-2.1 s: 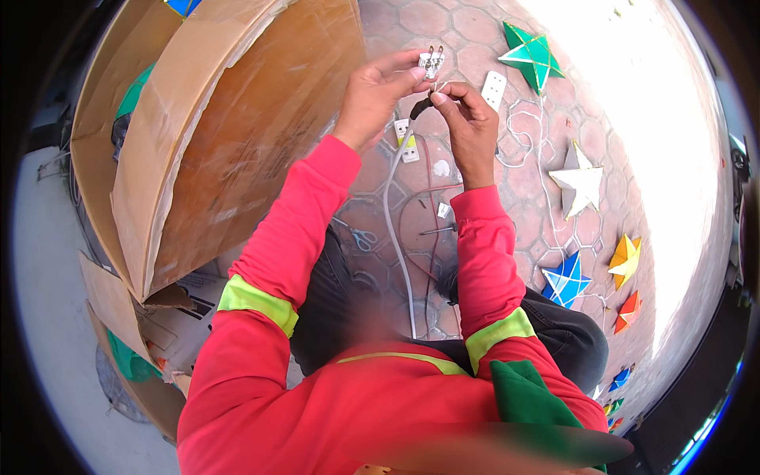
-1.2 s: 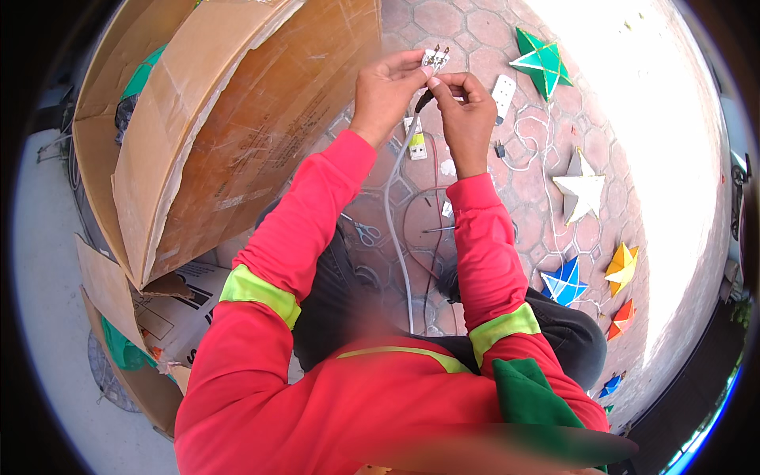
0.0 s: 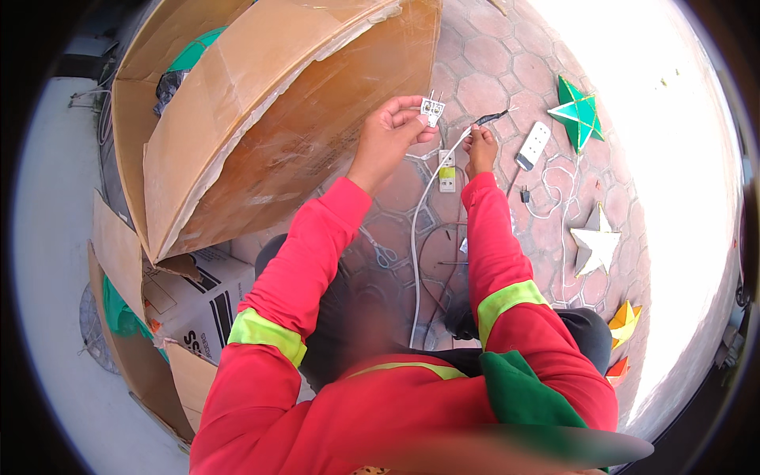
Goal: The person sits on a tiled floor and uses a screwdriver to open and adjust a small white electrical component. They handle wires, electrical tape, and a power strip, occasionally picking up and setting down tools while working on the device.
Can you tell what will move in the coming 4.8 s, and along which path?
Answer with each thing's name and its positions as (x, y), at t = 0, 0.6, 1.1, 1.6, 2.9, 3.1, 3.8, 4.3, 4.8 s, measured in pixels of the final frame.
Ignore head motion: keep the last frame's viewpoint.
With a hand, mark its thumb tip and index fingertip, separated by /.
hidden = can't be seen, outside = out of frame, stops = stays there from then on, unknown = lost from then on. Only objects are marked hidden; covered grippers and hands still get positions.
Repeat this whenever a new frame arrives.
white two-pin electrical plug: (432, 109) (434, 80) (425, 74) (428, 75) (424, 81) (423, 80) (425, 82) stops
grey-white cable with black taped end: (416, 214) (401, 230) (389, 227) (389, 230) (343, 241) (336, 245) (332, 240) stops
left hand: (425, 116)/(425, 101) (426, 84)/(424, 74) (418, 81)/(417, 70) (427, 85)/(421, 71) (423, 92)/(421, 81) (423, 92)/(420, 83) stops
right hand: (472, 125)/(468, 126) (432, 139)/(432, 137) (420, 145)/(421, 144) (418, 145)/(419, 145) (435, 85)/(430, 74) (433, 86)/(431, 79) (434, 83)/(436, 80) stops

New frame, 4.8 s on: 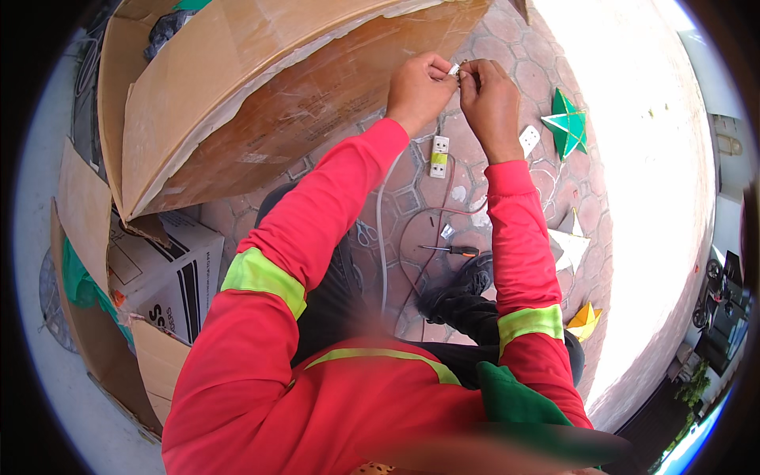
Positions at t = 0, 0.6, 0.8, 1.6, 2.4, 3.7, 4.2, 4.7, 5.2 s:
white two-pin electrical plug: (455, 70) (460, 71) (460, 71) (460, 66) (462, 69) (465, 68) (471, 72) stops
left hand: (453, 78)/(447, 73) (458, 79)/(451, 73) (459, 78)/(454, 74) (454, 73)/(451, 68) (453, 74)/(454, 68) (459, 73)/(455, 67) (462, 75)/(460, 70) stops
right hand: (467, 73)/(468, 69) (470, 76)/(475, 73) (469, 78)/(474, 74) (472, 81)/(471, 69) (467, 88)/(464, 79) (470, 88)/(468, 76) (479, 86)/(472, 78) (476, 83)/(480, 81) (475, 81)/(480, 78)

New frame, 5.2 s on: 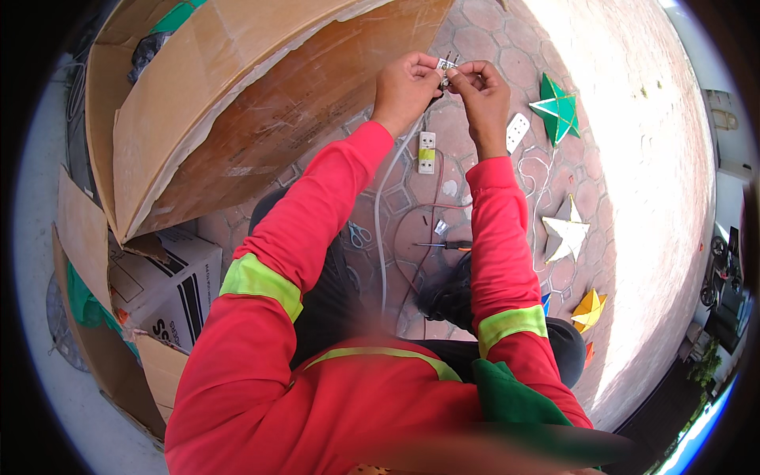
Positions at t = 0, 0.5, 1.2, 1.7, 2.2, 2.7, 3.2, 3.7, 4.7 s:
screwdriver with black and orange handle: (445, 245) (445, 245) (445, 245) (445, 245) (445, 245) (445, 245) (445, 245) (446, 246) (486, 114)
right hand: (452, 73)/(457, 70) (455, 75)/(459, 73) (456, 76)/(462, 76) (461, 78)/(466, 76) (455, 78)/(463, 77) (464, 77)/(463, 63) (469, 126)/(468, 131) (461, 243)/(461, 234) (498, 139)/(491, 124)

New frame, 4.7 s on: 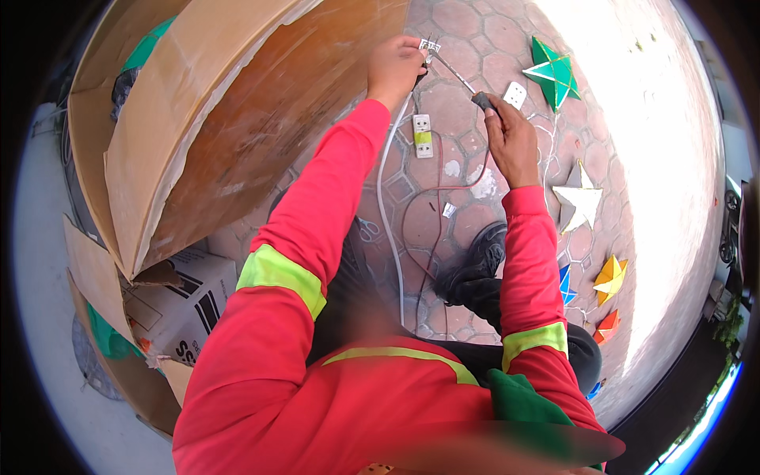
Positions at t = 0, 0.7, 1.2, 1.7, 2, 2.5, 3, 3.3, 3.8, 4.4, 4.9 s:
white two-pin electrical plug: (430, 49) (440, 52) (443, 56) (442, 57) (441, 56) (428, 48) (427, 47) stops
screwdriver with black and orange handle: (470, 90) (485, 71) (462, 60) (461, 58) (460, 57) (469, 90) (472, 71) (461, 64) (451, 62) (457, 66) (457, 67)
left hand: (423, 52)/(421, 48) (435, 54)/(430, 47) (437, 56)/(437, 45) (436, 63)/(437, 46) (435, 64)/(436, 46) (424, 56)/(424, 41) (419, 55)/(422, 40) stops
right hand: (491, 113)/(482, 98) (466, 92)/(469, 87) (438, 73)/(445, 70) (436, 74)/(443, 69) (435, 74)/(441, 69) (477, 106)/(481, 90) (503, 85)/(500, 67) (502, 68)/(499, 60) (493, 66)/(492, 58) (497, 69)/(495, 68) (493, 72)/(496, 64)

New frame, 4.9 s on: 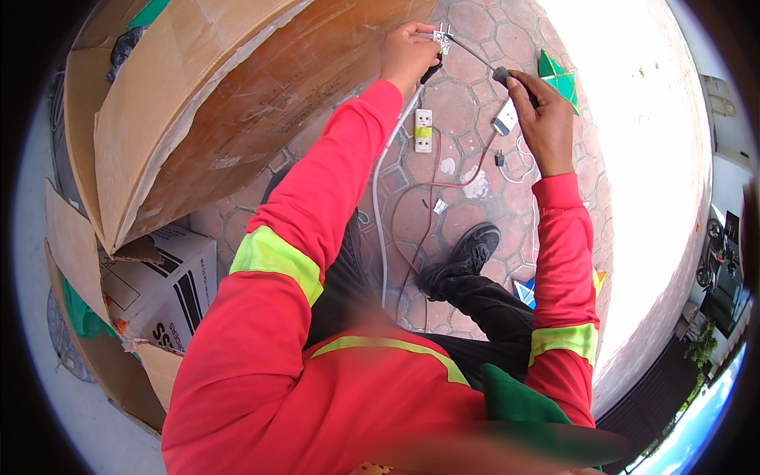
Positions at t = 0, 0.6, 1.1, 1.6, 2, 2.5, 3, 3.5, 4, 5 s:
white two-pin electrical plug: (442, 40) (441, 39) (443, 38) (477, 56) (482, 60) (483, 64) (483, 71) (487, 73) (484, 75) (490, 79)
grey-white cable with black taped end: (375, 182) (376, 182) (377, 181) (388, 182) stops
screwdriver with black and orange handle: (494, 70) (495, 71) (490, 77) (524, 60) (516, 49) (511, 49) (513, 54) (519, 58) (515, 58) (522, 68)
left hand: (438, 48)/(437, 34) (438, 47)/(437, 33) (438, 45)/(437, 33) (466, 61)/(474, 44) (472, 68)/(481, 50) (474, 71)/(484, 54) (473, 78)/(485, 59) (474, 76)/(487, 60) (474, 81)/(487, 62) (479, 86)/(492, 66)
right hand: (512, 79)/(514, 71) (514, 82)/(515, 75) (503, 94)/(506, 80) (496, 68)/(500, 63) (487, 63)/(494, 60) (487, 64)/(496, 58) (482, 72)/(495, 68) (492, 75)/(500, 66) (485, 79)/(497, 74) (492, 85)/(502, 80)

